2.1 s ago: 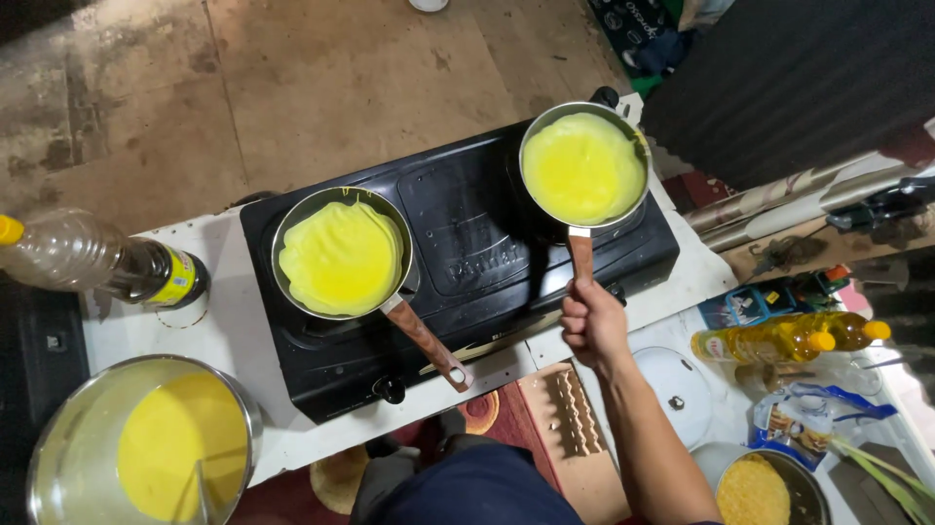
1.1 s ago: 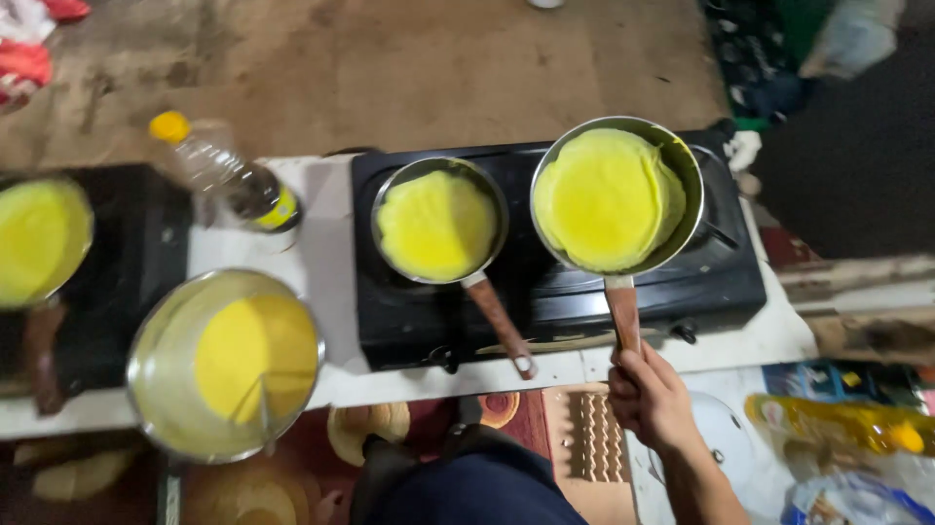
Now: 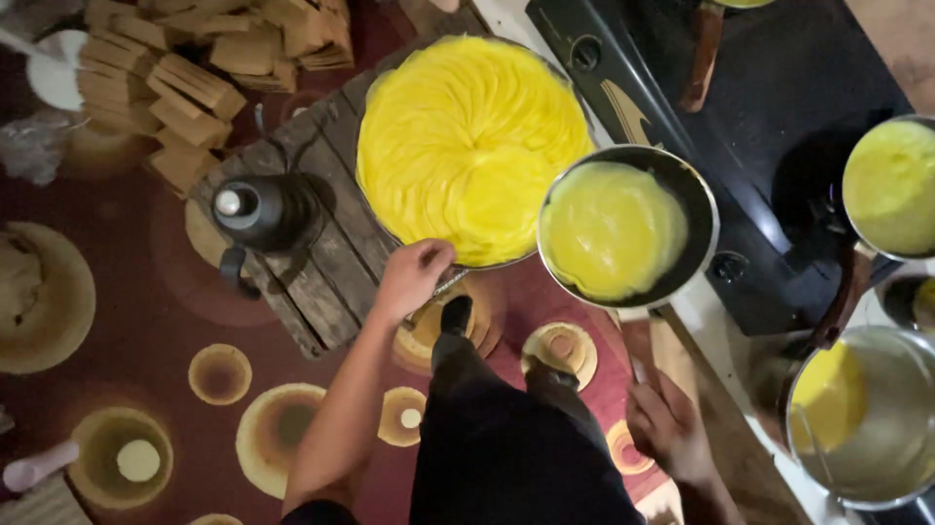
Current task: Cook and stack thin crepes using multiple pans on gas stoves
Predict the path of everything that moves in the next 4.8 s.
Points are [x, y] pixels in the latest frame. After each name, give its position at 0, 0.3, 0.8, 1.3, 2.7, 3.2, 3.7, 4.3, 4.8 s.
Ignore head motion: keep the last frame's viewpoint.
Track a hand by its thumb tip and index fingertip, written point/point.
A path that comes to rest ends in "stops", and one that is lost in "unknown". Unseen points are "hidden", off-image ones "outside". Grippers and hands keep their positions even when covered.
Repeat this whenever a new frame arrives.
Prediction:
frying pan with wooden handle: [628, 226] [576, 210] [552, 204] [549, 203] [797, 239] [915, 294] outside outside outside
long metal ladle: [812, 445] [812, 445] [812, 445] [812, 445] [812, 445] [812, 443] [854, 433] outside outside
thin yellow crepe: [612, 230] [566, 213] [539, 208] [518, 210] [507, 206] stops
left hand: [454, 251]/[458, 258] [479, 214]/[480, 217] [481, 210]/[479, 213] [457, 217]/[455, 216] [680, 391]/[667, 377] [780, 406]/[767, 408] [792, 373]/[773, 381] [836, 413]/[805, 409] [838, 459]/[814, 456]
right hand: [651, 407]/[650, 391] [571, 352]/[569, 340] [553, 344]/[555, 359] [551, 338]/[553, 352] [677, 444]/[694, 420] [821, 485]/[831, 479] [890, 509]/[884, 496] outside outside

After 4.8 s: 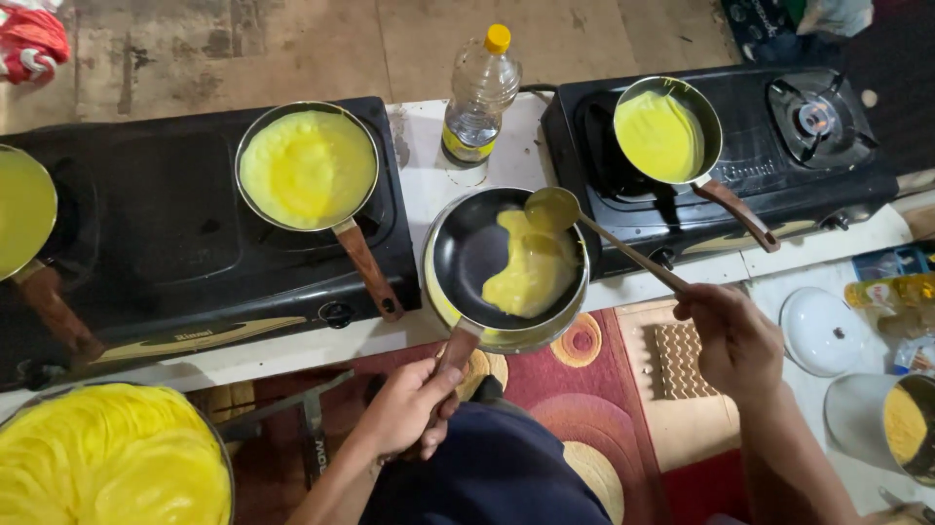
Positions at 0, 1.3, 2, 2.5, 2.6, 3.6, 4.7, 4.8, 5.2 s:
frying pan with wooden handle: [508, 260] [536, 250] [488, 201] [471, 228] [438, 213] [739, 151] [854, 97] stops
long metal ladle: [614, 244] [634, 269] [585, 256] [657, 240] [627, 252] hidden [541, 295] stops
left hand: [460, 370]/[448, 390] [442, 344]/[450, 367] [425, 302]/[401, 322] [400, 360]/[399, 329] [374, 361]/[371, 340] [688, 250]/[682, 248] [861, 173]/[853, 152] [856, 202]/[855, 185] outside
right hand: [705, 305]/[690, 292] [714, 366]/[709, 359] [657, 345]/[644, 343] [733, 328]/[730, 316] [691, 328]/[688, 319] [708, 314]/[687, 293] [748, 228]/[720, 230] [738, 217]/[710, 219] [749, 245]/[747, 249]

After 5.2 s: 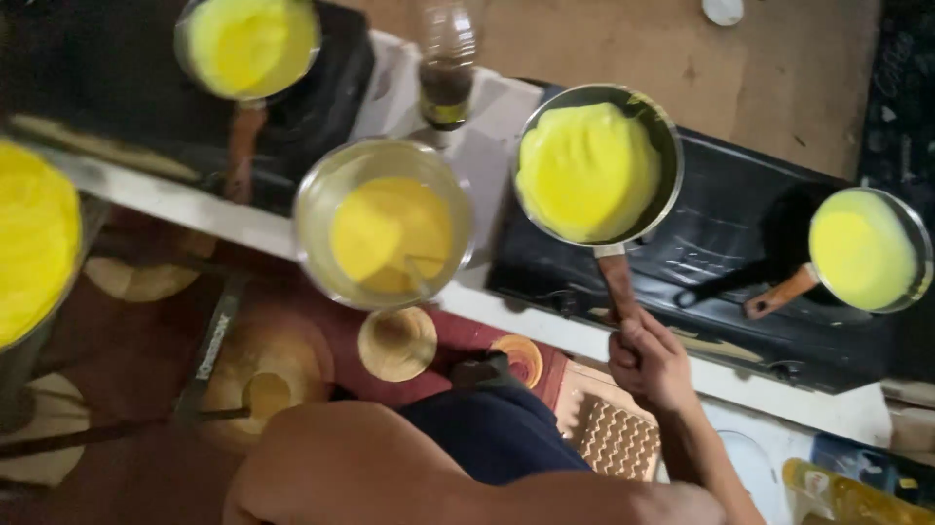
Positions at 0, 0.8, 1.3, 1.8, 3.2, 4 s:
frying pan with wooden handle: [599, 166] [63, 262] outside outside outside outside
thin yellow crepe: [587, 171] [52, 279] outside outside outside outside
left hand: [597, 521]/[592, 512] outside/[7, 404] outside outside outside outside
right hand: [620, 325]/[617, 329] [181, 376]/[178, 385] [107, 310]/[116, 317] [18, 338]/[15, 349] [46, 336]/[62, 335] [72, 325]/[87, 320]

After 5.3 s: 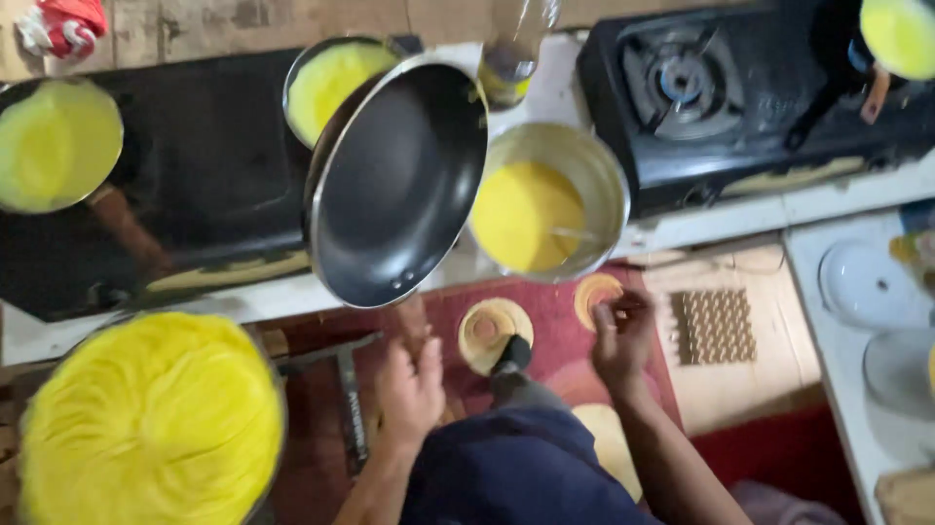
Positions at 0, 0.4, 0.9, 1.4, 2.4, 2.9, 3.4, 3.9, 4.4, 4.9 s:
frying pan with wooden handle: [399, 182] [417, 139] [433, 139] [501, 164] [536, 121] [522, 143] [573, 137] [560, 123] [542, 166] [562, 83]
long metal ladle: [579, 236] [581, 225] [582, 194] [667, 158] [663, 136] [647, 158] [686, 152] [657, 161] [701, 149] [585, 226]
left hand: [434, 343]/[429, 333] [457, 306]/[466, 312] [445, 309]/[444, 331] [487, 300]/[478, 302] [474, 273]/[475, 286] [431, 231]/[430, 274] [487, 274]/[488, 279] [488, 212]/[473, 255] [466, 295]/[455, 276] [481, 213]/[489, 245]
right hand: [596, 305]/[610, 295] [614, 229]/[598, 235] [646, 204]/[629, 209] [773, 158]/[749, 167] [751, 213]/[743, 215] [735, 235]/[727, 227] [761, 234]/[765, 235] [737, 241]/[731, 231] [794, 231]/[782, 217] [641, 273]/[632, 257]

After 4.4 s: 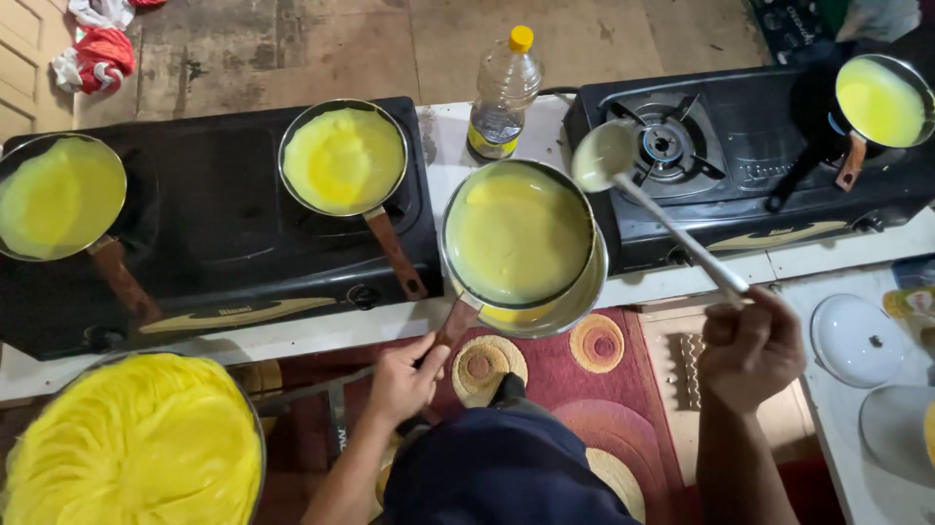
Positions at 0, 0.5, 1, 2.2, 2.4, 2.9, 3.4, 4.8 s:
frying pan with wooden handle: [520, 233] [533, 165] [691, 127] [678, 130] stops
frying pan with wooden handle: [343, 157] [343, 157] [343, 157] [343, 157] [337, 152] [342, 150] [330, 163] [307, 213]
long metal ladle: [669, 226] [564, 287] [538, 214] stops
thin yellow crepe: [343, 160] [343, 160] [343, 160] [343, 160] [337, 156] [342, 154] [327, 167] [304, 217]
left hand: [443, 353]/[436, 331] [459, 277]/[466, 307] [636, 194]/[630, 209] [402, 433]/[403, 445] [369, 438]/[361, 465] [371, 393]/[368, 401] [352, 394]/[345, 403] [259, 382]/[262, 382]
right hand: [760, 309]/[748, 295] [621, 333]/[612, 318] [626, 320]/[618, 286] [443, 249]/[433, 249] [386, 223]/[383, 242] [405, 224]/[407, 235] [396, 240]/[396, 252] [399, 293]/[398, 312]

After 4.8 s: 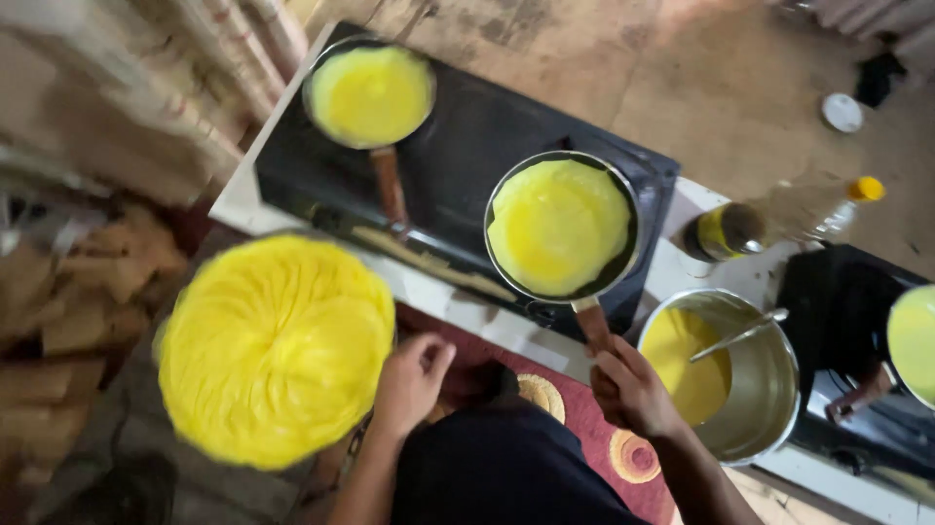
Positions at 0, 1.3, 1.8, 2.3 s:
frying pan with wooden handle: [562, 226] [360, 305] [366, 303] [368, 294]
thin yellow crepe: [557, 227] [341, 320] [335, 328] [333, 328]
left hand: [449, 349]/[442, 346] [302, 361]/[301, 363] [294, 372]/[297, 373] [297, 371]/[293, 374]
right hand: [602, 344]/[594, 361] [436, 397]/[440, 402] [436, 395]/[447, 394] [437, 388]/[448, 385]

